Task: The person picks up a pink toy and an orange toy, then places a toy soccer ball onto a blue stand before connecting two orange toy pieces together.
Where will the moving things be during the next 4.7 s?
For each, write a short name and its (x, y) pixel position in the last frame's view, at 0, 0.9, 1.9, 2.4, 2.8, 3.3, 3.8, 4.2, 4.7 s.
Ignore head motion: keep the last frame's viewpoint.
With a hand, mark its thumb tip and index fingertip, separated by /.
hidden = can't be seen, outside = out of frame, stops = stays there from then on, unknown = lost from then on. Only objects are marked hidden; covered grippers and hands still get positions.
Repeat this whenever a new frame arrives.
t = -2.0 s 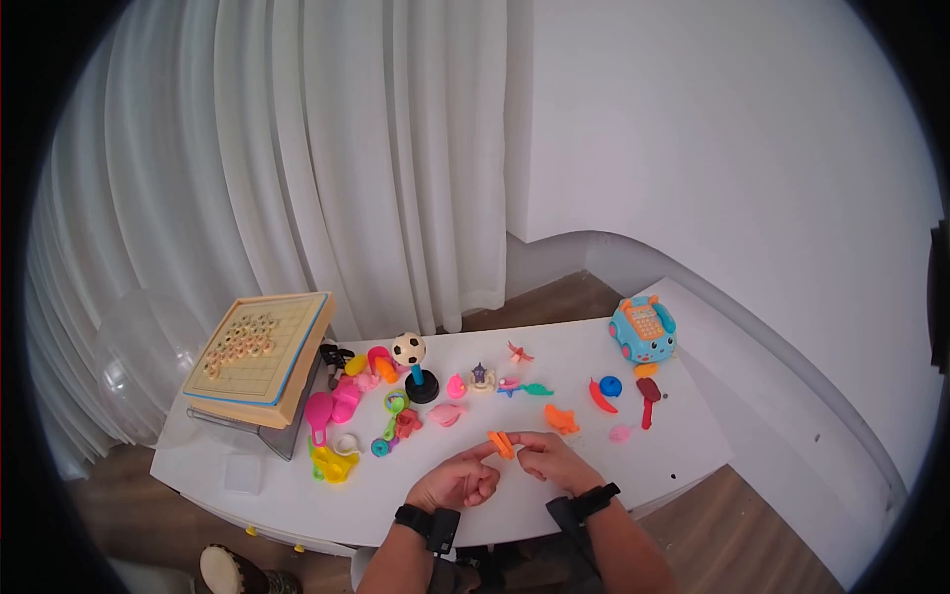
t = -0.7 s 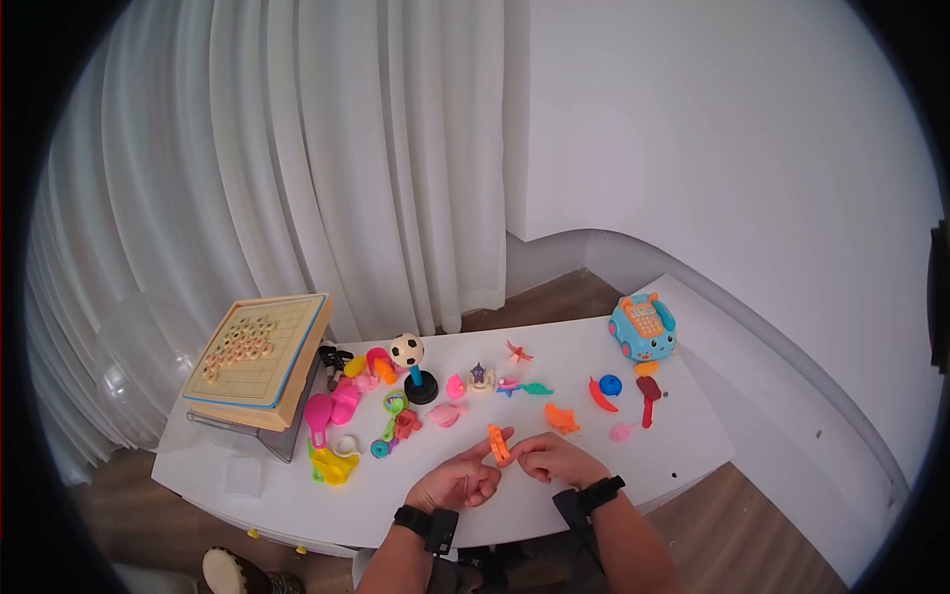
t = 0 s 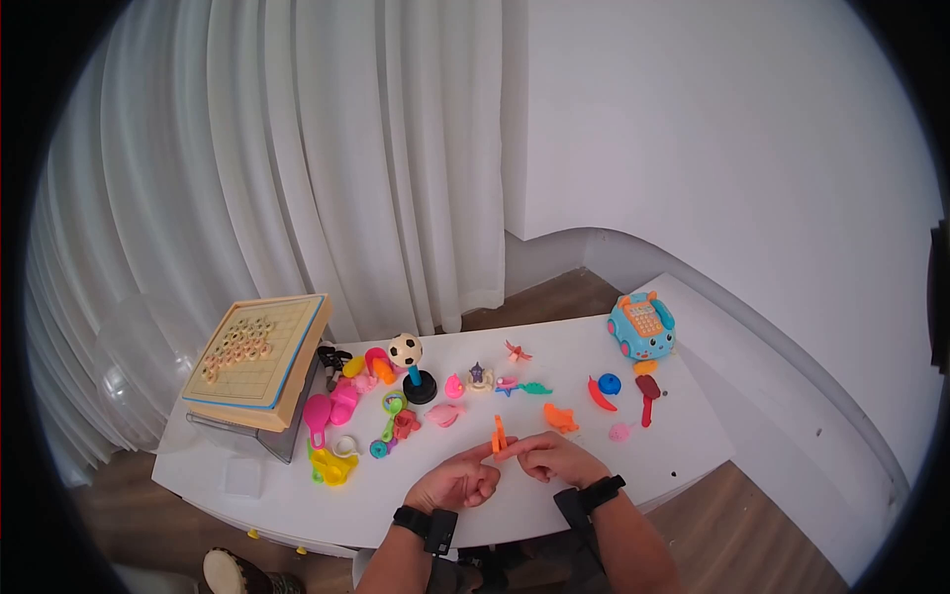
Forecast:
right hand: (526, 464)/(501, 460) (526, 466)/(499, 453) (527, 463)/(502, 449) (529, 461)/(502, 453) (527, 464)/(500, 453) (526, 467)/(498, 457) (526, 466)/(499, 452) (519, 464)/(502, 457) (500, 460)/(504, 470)

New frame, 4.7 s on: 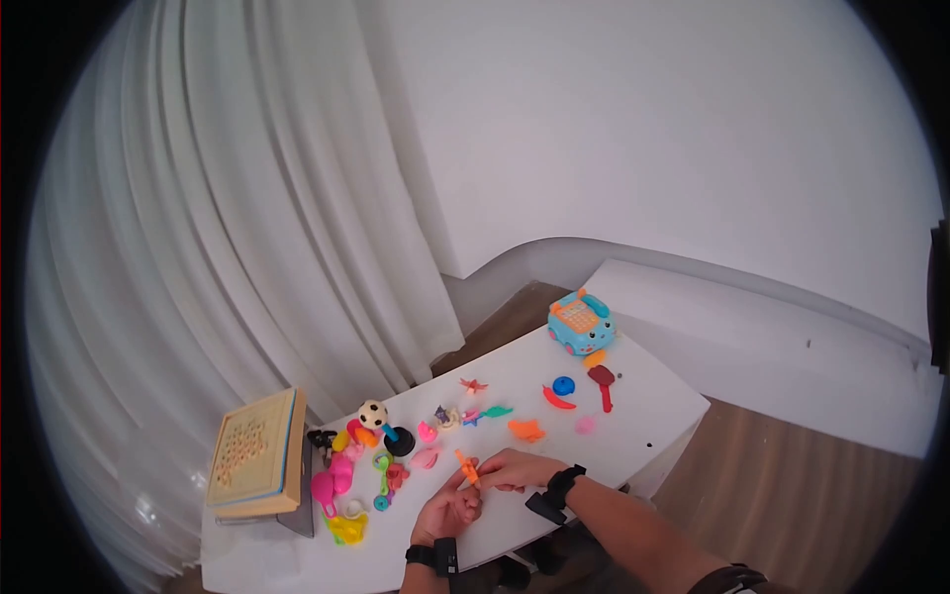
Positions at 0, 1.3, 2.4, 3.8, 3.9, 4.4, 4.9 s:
left hand: (465, 491)/(479, 465) (437, 473)/(470, 480) (472, 477)/(466, 453) (479, 490)/(469, 462) stops
right hand: (476, 481)/(485, 489) (479, 477)/(486, 490) (471, 462)/(472, 478) (460, 469)/(465, 484) (459, 468)/(466, 484) (463, 468)/(473, 487) (459, 476)/(472, 490)

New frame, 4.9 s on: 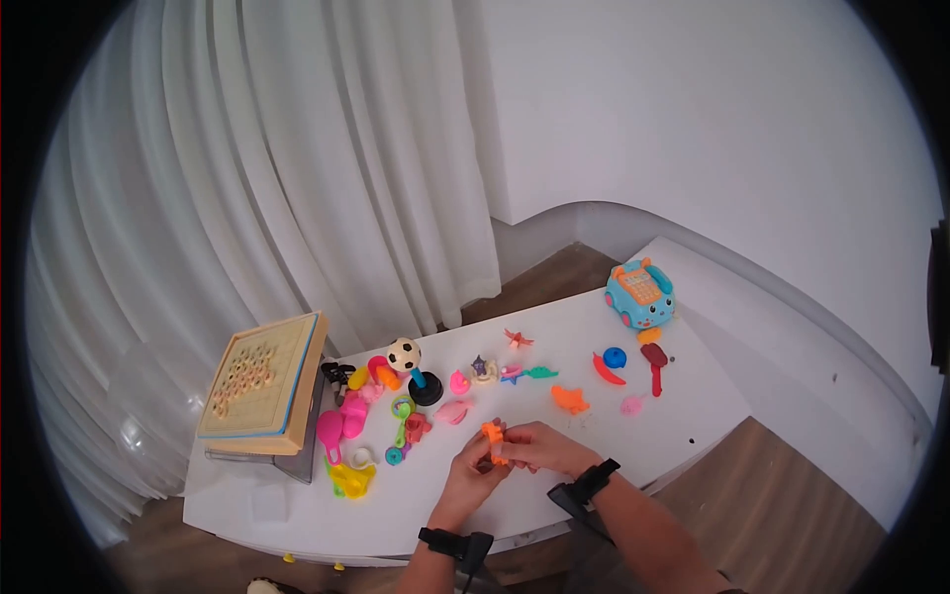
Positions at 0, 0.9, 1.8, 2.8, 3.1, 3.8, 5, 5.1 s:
left hand: (510, 464)/(507, 431) (478, 438)/(495, 429) (464, 437)/(485, 429) (473, 441)/(496, 434) (481, 447)/(499, 434) (488, 463)/(503, 437) (477, 438)/(492, 456) (478, 438)/(491, 457)
right hand: (493, 443)/(502, 459) (489, 454)/(493, 452) (505, 421)/(496, 446) (515, 451)/(487, 427) (506, 448)/(488, 428) (524, 452)/(491, 430) (500, 435)/(505, 456) (500, 435)/(506, 457)

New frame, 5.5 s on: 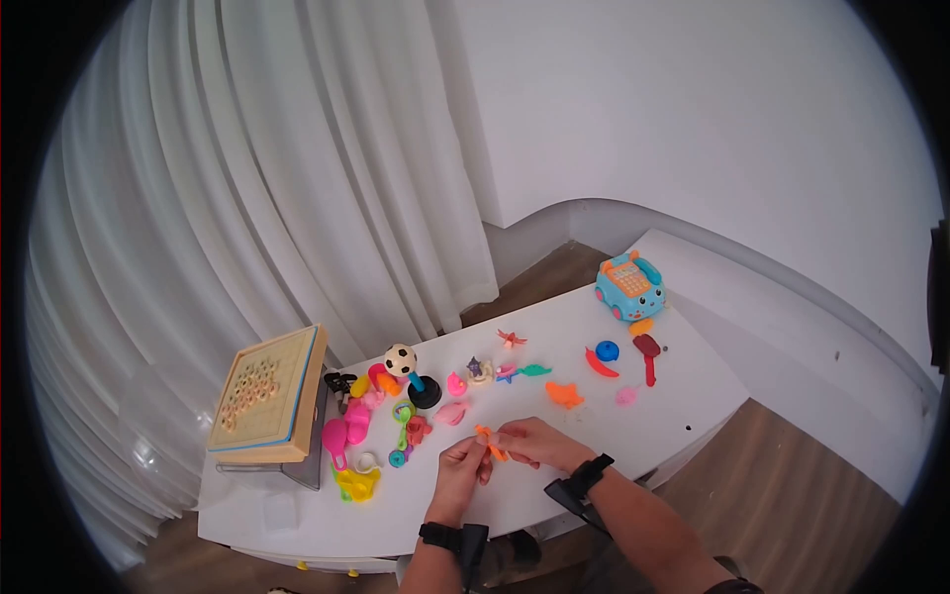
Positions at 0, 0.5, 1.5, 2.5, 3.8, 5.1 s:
left hand: (481, 437)/(491, 452) (497, 453)/(467, 414) (505, 455)/(481, 416) (517, 462)/(494, 418) (514, 461)/(504, 432) (514, 466)/(508, 437)
right hand: (491, 436)/(501, 455) (501, 423)/(508, 444) (499, 427)/(496, 438) (503, 434)/(508, 445) (505, 421)/(492, 423) (511, 426)/(501, 438)

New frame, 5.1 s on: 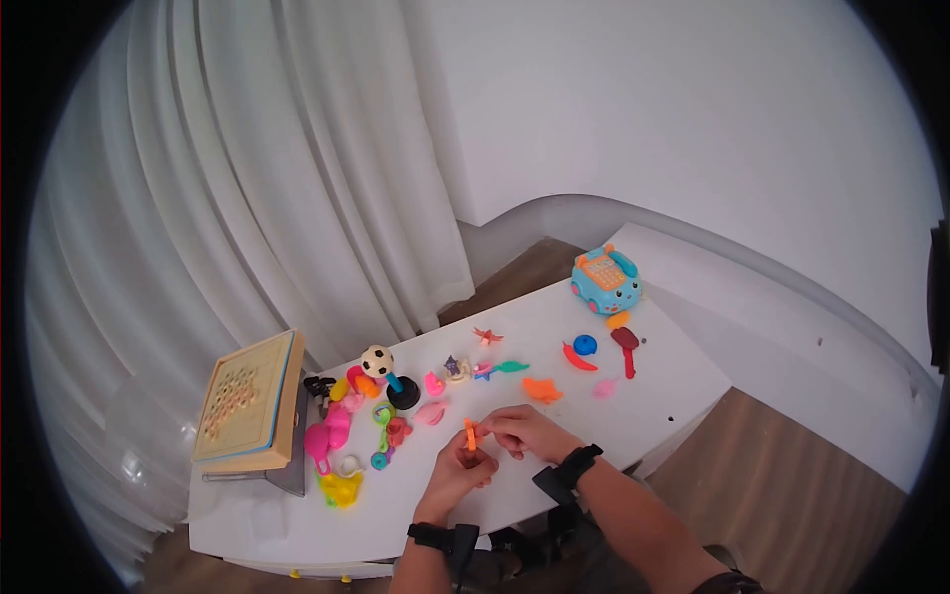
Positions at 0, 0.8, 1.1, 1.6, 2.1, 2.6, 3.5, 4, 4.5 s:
left hand: (496, 464)/(489, 435) (485, 461)/(479, 423) (488, 465)/(490, 434) (483, 462)/(481, 426) stops
right hand: (491, 423)/(481, 436) (491, 440)/(472, 440) (497, 439)/(469, 431) stops

